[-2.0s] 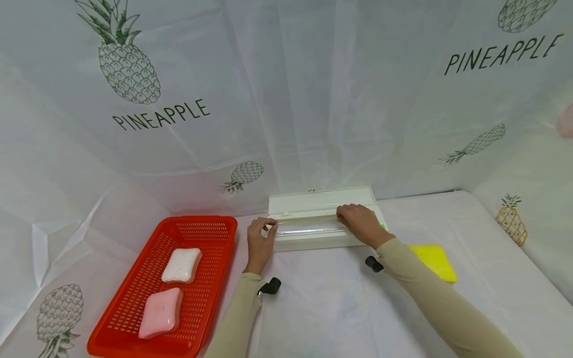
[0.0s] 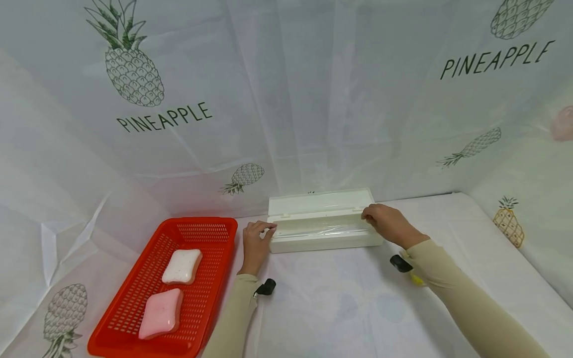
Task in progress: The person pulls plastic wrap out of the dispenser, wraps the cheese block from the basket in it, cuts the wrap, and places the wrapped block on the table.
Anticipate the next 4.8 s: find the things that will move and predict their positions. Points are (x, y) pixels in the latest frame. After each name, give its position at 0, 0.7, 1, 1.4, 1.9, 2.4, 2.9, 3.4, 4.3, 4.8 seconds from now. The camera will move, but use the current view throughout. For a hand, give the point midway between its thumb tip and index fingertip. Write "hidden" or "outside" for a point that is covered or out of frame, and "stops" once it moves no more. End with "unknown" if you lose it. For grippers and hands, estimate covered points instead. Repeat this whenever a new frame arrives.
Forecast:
left hand: (276, 228) (272, 228) (272, 227) (270, 227) (269, 226) (267, 224) (266, 222) (265, 220) (262, 215) (260, 213)
right hand: (369, 222) (375, 224) (378, 226) (381, 222) (383, 217) (385, 214) (390, 214) (392, 210) (393, 204) (395, 201)

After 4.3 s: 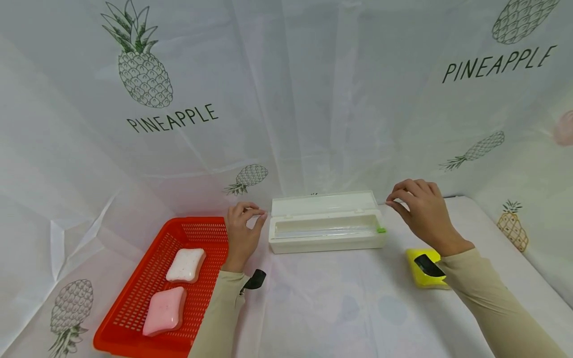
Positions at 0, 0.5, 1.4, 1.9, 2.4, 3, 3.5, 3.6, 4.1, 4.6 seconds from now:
clear plastic wrap sheet: (327, 219) (327, 217) (326, 214) (326, 213) (327, 211) (327, 209) (327, 207) (327, 206) (326, 204) (326, 201)
left hand: (266, 214) (264, 212) (262, 207) (260, 205) (260, 201) (259, 197) (257, 194) (257, 193) (255, 190) (254, 185)
right hand: (395, 205) (397, 202) (399, 195) (401, 192) (404, 189) (405, 184) (406, 179) (406, 178) (404, 173) (408, 169)

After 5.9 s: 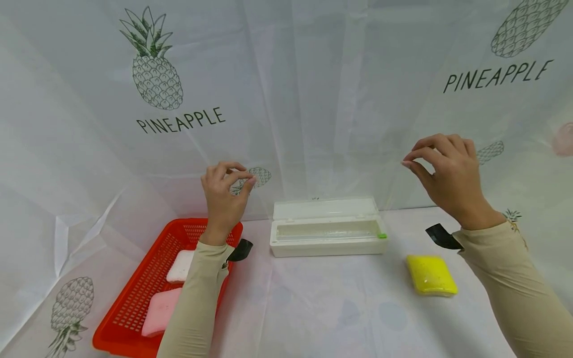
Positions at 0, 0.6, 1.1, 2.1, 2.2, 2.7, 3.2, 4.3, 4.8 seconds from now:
clear plastic wrap sheet: (329, 199) (327, 194) (327, 192) (328, 188) (328, 188) (328, 185) (329, 185) (333, 294) (331, 302)
left hand: (254, 176) (250, 170) (249, 167) (245, 158) (244, 157) (243, 155) (243, 154) (271, 345) outside
right hand: (413, 160) (415, 152) (415, 147) (420, 137) (420, 136) (422, 132) (425, 130) outside outside

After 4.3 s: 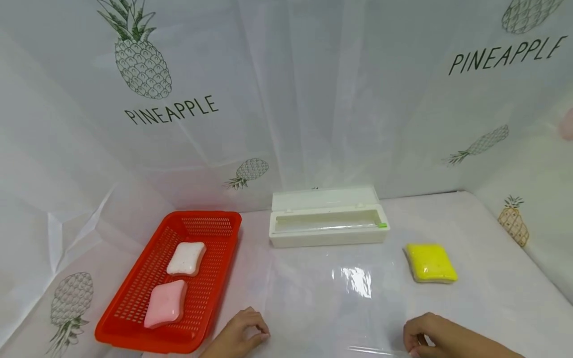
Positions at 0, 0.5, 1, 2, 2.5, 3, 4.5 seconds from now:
pink cheese block: (166, 303) (166, 303) (166, 303) (172, 300) (173, 299) (173, 299) (316, 303)
clear plastic wrap sheet: (333, 291) (331, 299) (331, 298) (332, 305) stops
left hand: (269, 342) outside outside (175, 294) unknown

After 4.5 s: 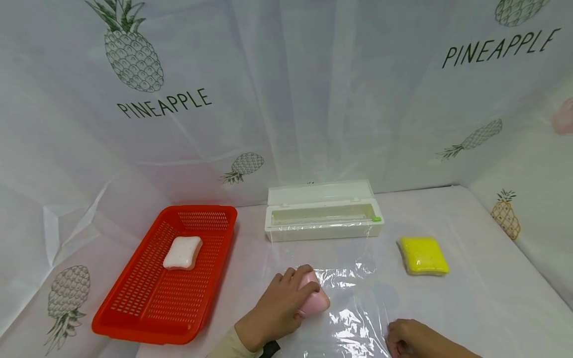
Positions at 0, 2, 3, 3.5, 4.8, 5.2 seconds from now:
pink cheese block: (311, 295) (333, 319) (331, 316) (331, 306) (325, 271) (323, 265)
clear plastic wrap sheet: (329, 295) (331, 294) (330, 286) (327, 277) (324, 261) (322, 258)
left hand: (310, 307) (285, 346) (324, 337) (324, 312) (322, 272) (324, 273)
right hand: outside (402, 352) (346, 334) (344, 311) (329, 273) (329, 268)

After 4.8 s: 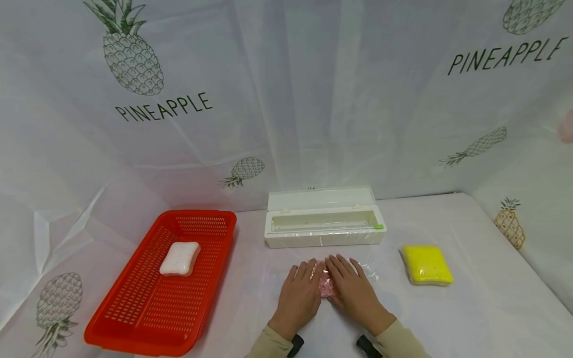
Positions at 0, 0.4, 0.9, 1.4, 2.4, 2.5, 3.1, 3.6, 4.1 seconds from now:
green slide cutter: (379, 227) (379, 227) (379, 227) (379, 227) (381, 229) (382, 228) (376, 230) (368, 230) (360, 229)
left hand: (322, 281) (324, 281) (325, 278) (330, 273) (389, 229) (389, 228) (380, 230) (374, 230) (362, 230)
right hand: (330, 282) (329, 276) (339, 261) (380, 231) stops

